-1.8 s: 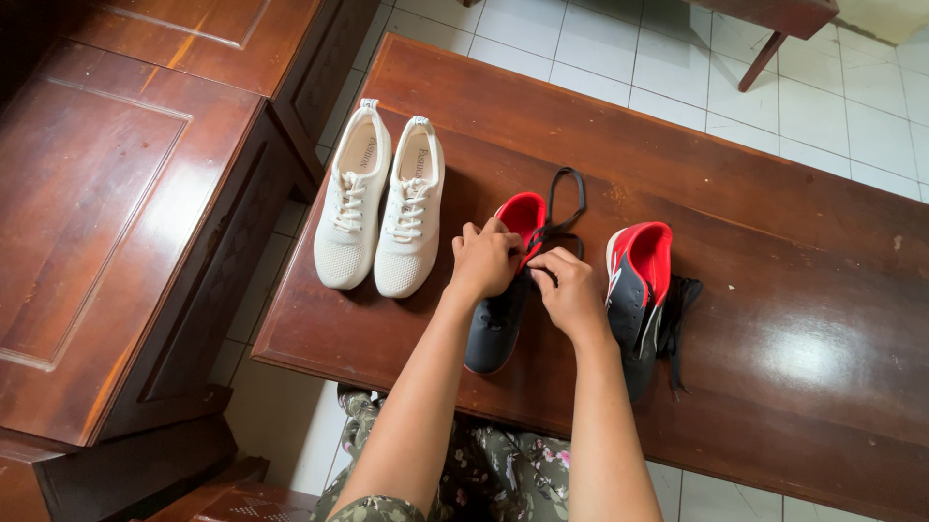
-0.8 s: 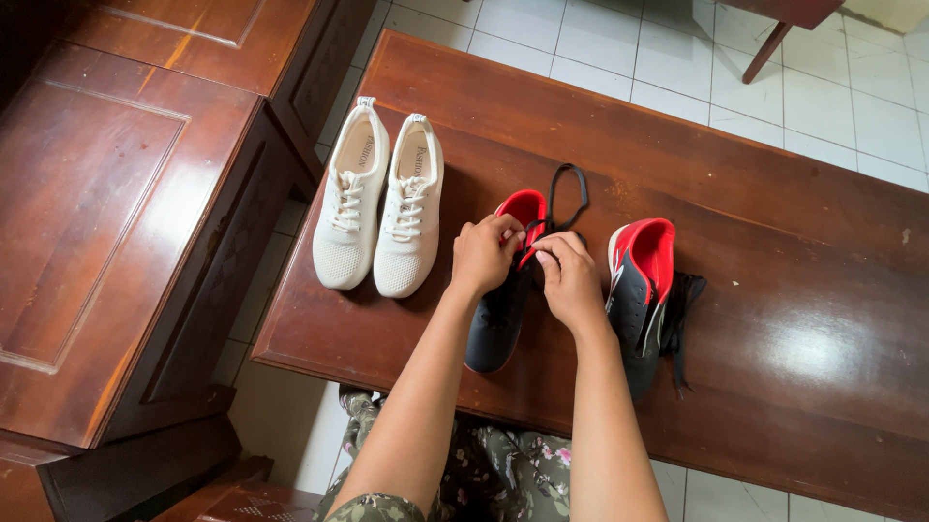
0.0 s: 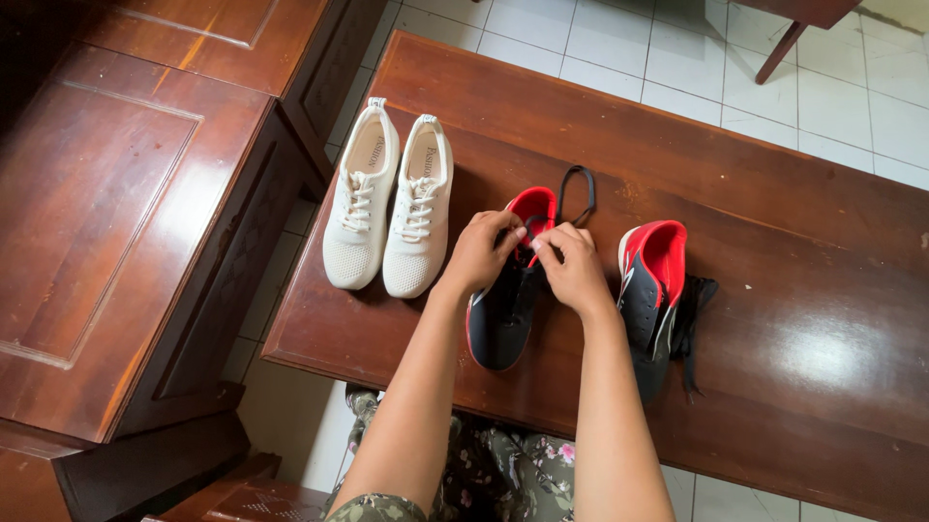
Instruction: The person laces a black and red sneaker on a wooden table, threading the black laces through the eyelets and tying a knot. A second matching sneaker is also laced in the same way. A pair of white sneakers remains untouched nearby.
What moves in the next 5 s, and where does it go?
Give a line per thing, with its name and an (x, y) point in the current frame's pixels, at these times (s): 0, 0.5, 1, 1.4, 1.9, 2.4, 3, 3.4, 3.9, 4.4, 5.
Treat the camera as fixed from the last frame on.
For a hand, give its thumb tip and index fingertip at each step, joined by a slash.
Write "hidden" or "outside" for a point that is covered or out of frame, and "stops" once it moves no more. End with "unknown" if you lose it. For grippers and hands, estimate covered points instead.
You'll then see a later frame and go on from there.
left hand: (523, 232)/(518, 230) (524, 260)/(524, 247) (520, 241)/(517, 237) (522, 241)/(520, 236) (500, 280)/(498, 266) (509, 292)/(498, 283) (501, 288)/(501, 282) (497, 284)/(504, 269) (502, 281)/(505, 274) (499, 277)/(502, 272) (497, 272)/(504, 266)
right hand: (535, 243)/(537, 243) (542, 234)/(544, 233) (540, 235)/(543, 231) (542, 230)/(544, 230) (546, 243)/(555, 240) (544, 254)/(538, 271) (527, 297)/(532, 292) (525, 289)/(529, 275) (523, 285)/(526, 282) (530, 283)/(531, 281) (529, 279)/(526, 272)

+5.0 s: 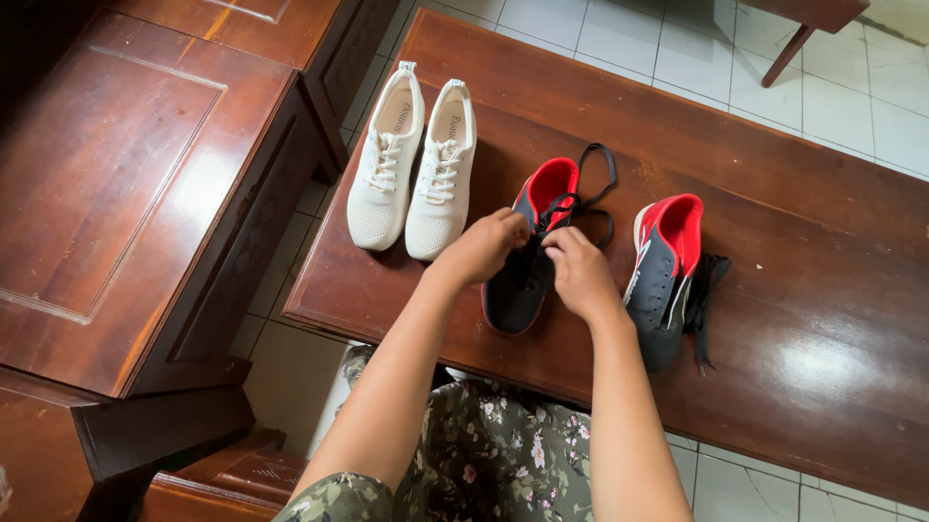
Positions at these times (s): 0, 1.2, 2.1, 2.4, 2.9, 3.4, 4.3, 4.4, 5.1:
left hand: (517, 242)/(524, 236) (515, 238)/(519, 231) (530, 232)/(538, 220) (526, 231)/(537, 222) (528, 228)/(533, 219) (520, 225)/(533, 216) (518, 203)/(523, 197) (525, 208)/(531, 203) (516, 218)/(537, 207)
right hand: (549, 248)/(547, 241) (555, 241)/(553, 236) (546, 235)/(548, 228) (551, 235)/(549, 232) (556, 232)/(552, 225) (558, 224)/(555, 223) (576, 210)/(573, 212) (562, 205)/(565, 212) (554, 212)/(557, 214)

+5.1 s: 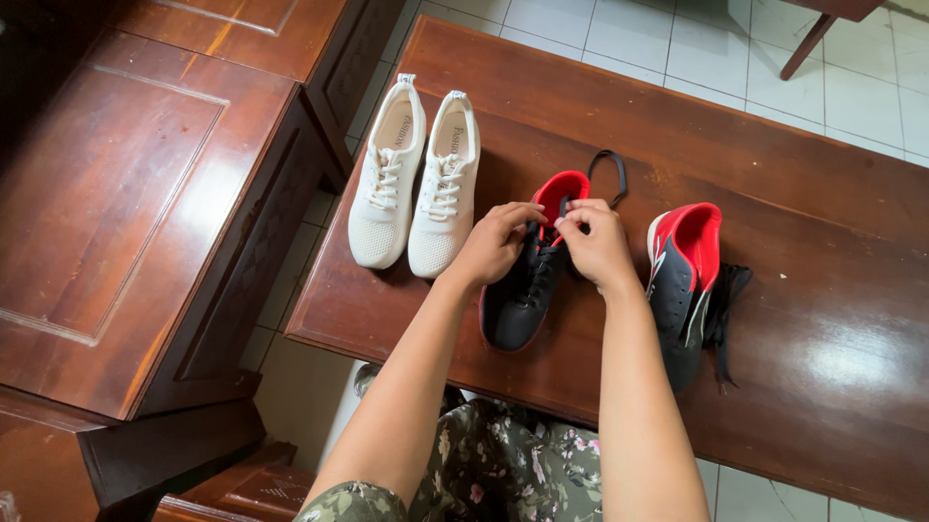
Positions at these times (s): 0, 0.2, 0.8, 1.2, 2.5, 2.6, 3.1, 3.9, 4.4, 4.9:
black shoelace: (552, 232) (562, 227) (566, 223) (564, 219) (568, 225) (570, 225) (570, 228) (551, 230) stops
left hand: (520, 230)/(542, 220) (547, 226)/(548, 218) (553, 225)/(550, 222) (543, 223)/(543, 218) (567, 225)/(573, 210) (566, 230)/(573, 211) (578, 207)/(570, 193) (527, 271)/(534, 261) (514, 268)/(525, 263) (531, 281)/(519, 257)
right hand: (560, 223)/(563, 225) (570, 223)/(574, 226) (568, 224)/(572, 218) (568, 220)/(575, 222) (584, 207)/(589, 200) (584, 205)/(583, 202) (586, 213)/(575, 222) (579, 223)/(580, 211) (555, 249)/(553, 237) (545, 259)/(553, 240)

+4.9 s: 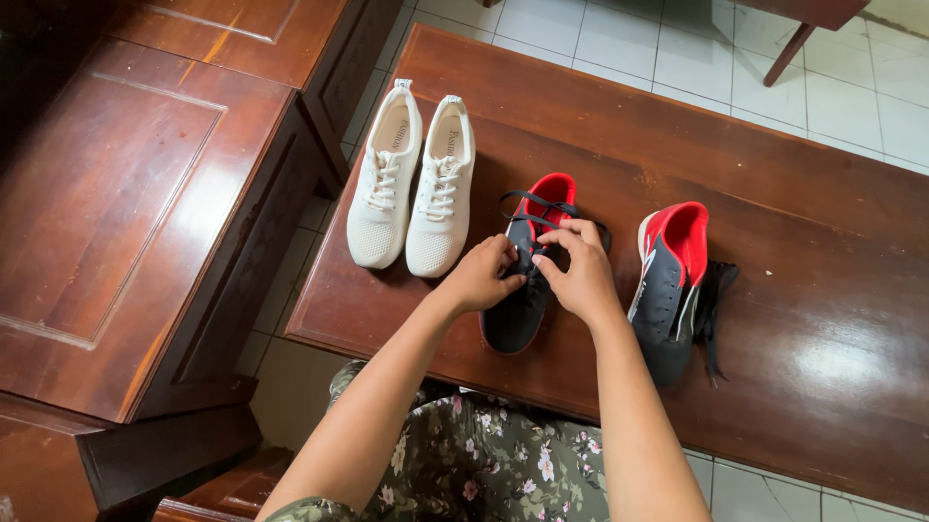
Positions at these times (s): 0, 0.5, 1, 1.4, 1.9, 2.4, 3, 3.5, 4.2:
left hand: (523, 282)/(511, 259) (522, 281)/(512, 252) (518, 282)/(519, 262) (517, 281)/(515, 257) (521, 265)/(525, 254) (525, 259)/(528, 250) (521, 253)/(523, 246) (516, 245)/(518, 234) (508, 247)/(537, 232)
right hand: (536, 261)/(543, 242) (537, 265)/(545, 248) (547, 259)/(547, 252) (542, 272)/(544, 264) (552, 263)/(548, 254) (552, 254)/(547, 243) (552, 255)/(547, 247) (546, 254)/(548, 245) (554, 243)/(553, 240)

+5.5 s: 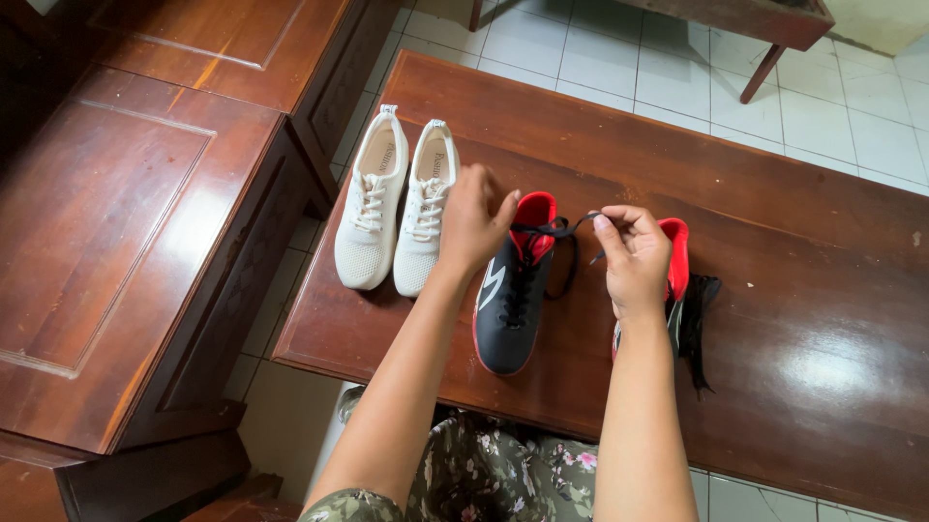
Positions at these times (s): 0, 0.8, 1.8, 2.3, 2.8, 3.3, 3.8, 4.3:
black shoelace: (539, 238) (558, 237) (554, 245) (534, 260) (559, 234) stops
left hand: (515, 192)/(493, 187) (569, 220)/(565, 206) (537, 220)/(533, 218) (485, 165)/(492, 163) (556, 212)/(556, 214) (562, 211)/(561, 196) (544, 219)/(554, 221) (552, 216)/(567, 212)
right hand: (598, 220)/(604, 211) (547, 248)/(556, 235) (578, 228)/(573, 229) (696, 216)/(687, 203) (582, 226)/(575, 214) (560, 239)/(557, 227) (581, 221)/(583, 211) (591, 226)/(580, 227)

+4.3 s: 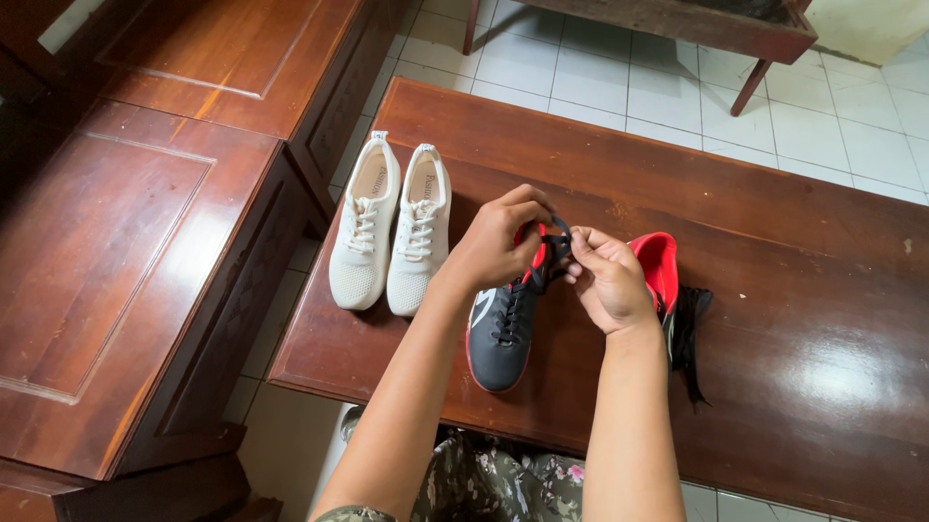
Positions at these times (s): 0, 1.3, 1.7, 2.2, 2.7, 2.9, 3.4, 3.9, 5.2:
black shoelace: (552, 246) (517, 258) (520, 258) (522, 261) (515, 276) stops
left hand: (536, 229)/(550, 224) (403, 239)/(390, 242) (511, 257)/(507, 247) (513, 258)/(506, 251) (473, 273)/(473, 272) (472, 274)/(475, 269) (511, 284)/(507, 269) (501, 273)/(501, 269) (508, 242)/(507, 255)
right hand: (577, 237)/(566, 238) (615, 272)/(619, 266) (543, 265)/(540, 252) (539, 266)/(543, 262) (563, 280)/(568, 279) (553, 282)/(559, 276) (531, 270)/(532, 262) (549, 272)/(551, 275) (538, 261)/(534, 279)

